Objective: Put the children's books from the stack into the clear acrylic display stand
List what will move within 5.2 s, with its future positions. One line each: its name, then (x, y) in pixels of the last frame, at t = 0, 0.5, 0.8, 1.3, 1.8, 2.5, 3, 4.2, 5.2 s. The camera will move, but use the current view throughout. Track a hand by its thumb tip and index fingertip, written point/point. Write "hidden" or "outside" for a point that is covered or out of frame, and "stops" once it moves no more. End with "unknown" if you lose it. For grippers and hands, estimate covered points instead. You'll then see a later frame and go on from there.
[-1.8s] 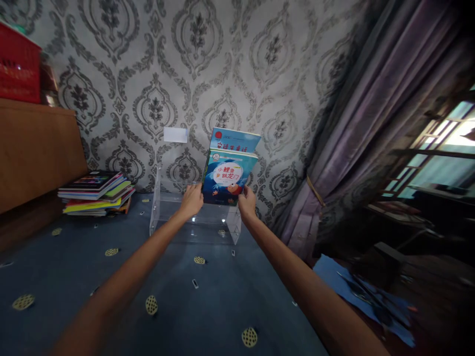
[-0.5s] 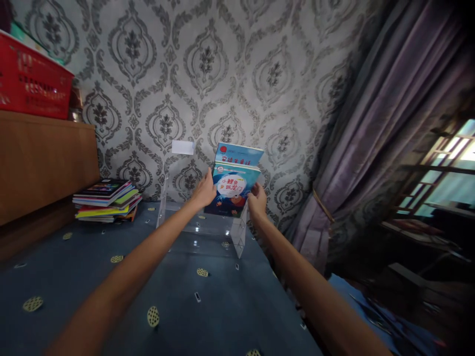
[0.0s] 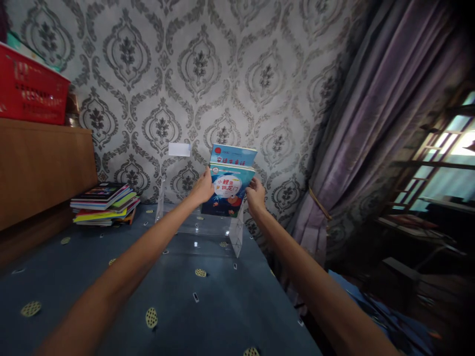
dark glossy book with colorful pictures: (101, 192) (101, 192) (101, 192) (101, 192) (103, 191) (103, 195) (103, 197) (111, 224) (112, 252)
left hand: (211, 185)/(211, 166) (211, 187)/(209, 167) (187, 205)/(192, 191) (112, 203)/(111, 198) (114, 202)/(106, 193) (107, 209)/(102, 195) (97, 210)/(102, 204) (115, 215)/(111, 199) (119, 247)/(119, 237)
right hand: (245, 190)/(246, 176) (244, 191)/(246, 179) (239, 211)/(238, 202) (171, 291)/(158, 296) stops

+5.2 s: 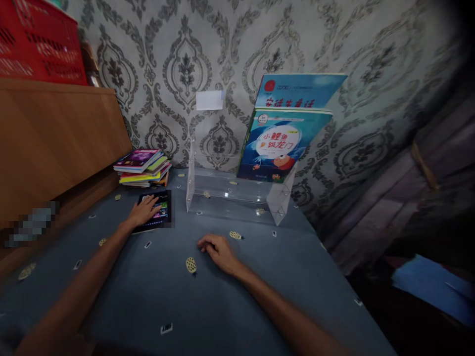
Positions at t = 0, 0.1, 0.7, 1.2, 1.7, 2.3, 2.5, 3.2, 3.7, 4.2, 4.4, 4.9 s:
dark glossy book with colorful pictures: (154, 211) (154, 213) (158, 225) (165, 247) (206, 265) (265, 269) (267, 266) (265, 272) (265, 273) (266, 271) (266, 271) (272, 272)
left hand: (159, 206)/(158, 198) (160, 208)/(159, 200) (164, 221)/(164, 210) (172, 241)/(174, 225) (212, 261)/(214, 240) (254, 256)/(260, 251) (257, 258)/(264, 257) (257, 268)/(264, 264) (245, 244)/(249, 238) (244, 243)/(248, 237) (248, 245)/(252, 237) (303, 310)/(305, 287)
right hand: (208, 247)/(196, 248) (208, 247)/(196, 248) (208, 247)/(196, 248) (229, 237)/(220, 236) (273, 233)/(265, 230) (278, 234)/(269, 229) (281, 235)/(272, 231) (273, 239)/(263, 234) (257, 251)/(246, 240) (276, 241)/(266, 231) (280, 237)/(270, 226) (282, 236)/(270, 226)

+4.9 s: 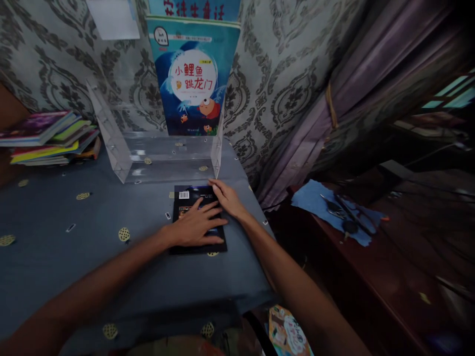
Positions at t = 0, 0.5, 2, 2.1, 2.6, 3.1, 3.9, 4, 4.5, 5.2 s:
dark glossy book with colorful pictures: (198, 218) (195, 214) (189, 209) stops
left hand: (222, 238)/(228, 221) (215, 249)/(225, 223) (209, 237)/(215, 224) (200, 224)/(207, 218) (186, 207)/(195, 204) (186, 207)/(195, 204) (186, 207)/(195, 204) (186, 207)/(195, 204) (177, 196)/(178, 187) (177, 197)/(180, 187)
right hand: (213, 185)/(206, 179) (214, 184)/(207, 179) (211, 196)/(204, 190) (211, 204)/(204, 196) (192, 237)/(185, 233) (184, 258)/(173, 255) (202, 207)/(194, 200) (202, 198)/(195, 191) (202, 191)/(197, 185) (202, 192)/(196, 185)

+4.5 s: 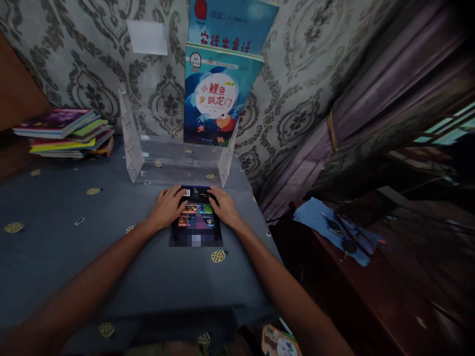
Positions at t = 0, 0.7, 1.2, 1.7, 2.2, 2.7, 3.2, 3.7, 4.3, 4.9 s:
left hand: (185, 200)/(186, 191) (185, 200)/(188, 191) (185, 202)/(189, 192) (186, 203)/(190, 193) (186, 204)/(191, 194) (186, 204)/(191, 193) (186, 204)/(191, 194) (186, 204)/(190, 194) (207, 201)/(213, 196) (207, 202)/(214, 196)
right hand: (210, 198)/(205, 192) (209, 199)/(204, 191) (210, 207)/(203, 197) (197, 253)/(198, 220) (200, 252)/(197, 225) (199, 251)/(198, 226) (206, 236)/(205, 220) (211, 201)/(209, 194) stops

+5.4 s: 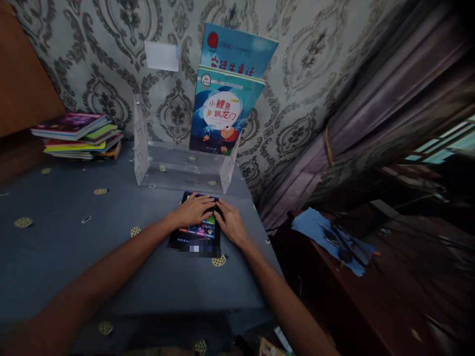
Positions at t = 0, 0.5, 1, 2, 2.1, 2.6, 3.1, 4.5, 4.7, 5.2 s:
left hand: (212, 213)/(217, 205) (212, 212)/(216, 205) (211, 216)/(217, 215) (215, 233)/(219, 219) (215, 235)/(220, 222) (213, 236)/(220, 236) (211, 239)/(219, 237) (197, 264)/(209, 256) (198, 264)/(209, 255) (188, 278)/(192, 239)
right hand: (215, 212)/(213, 202) (215, 213)/(213, 203) (219, 221)/(213, 214) (218, 240)/(212, 227) (218, 244)/(212, 231) (219, 251)/(211, 241) (217, 254)/(210, 241) (217, 270)/(206, 260) (217, 271)/(207, 260) (212, 287)/(206, 266)

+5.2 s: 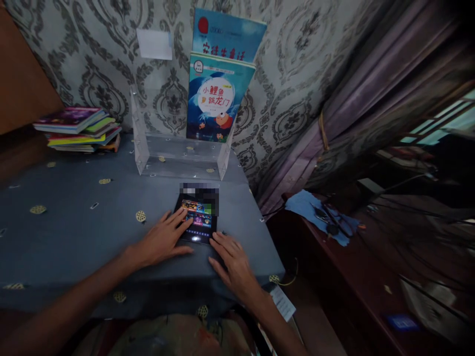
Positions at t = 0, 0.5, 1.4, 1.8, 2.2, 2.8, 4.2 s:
dark glossy book with colorful pictures: (197, 214) (192, 251) (192, 201) (191, 204) stops
left hand: (191, 251)/(193, 220) (163, 280)/(188, 262) (175, 187)/(174, 179) (174, 189)/(177, 184) (176, 187)/(178, 183) (191, 185)/(196, 186) (199, 193)/(204, 191)
right hand: (212, 258)/(207, 240) (220, 290)/(206, 278) (206, 198)/(208, 191) (206, 197)/(202, 194) (202, 190)/(197, 185) (208, 188)/(201, 182) (211, 197)/(201, 194)

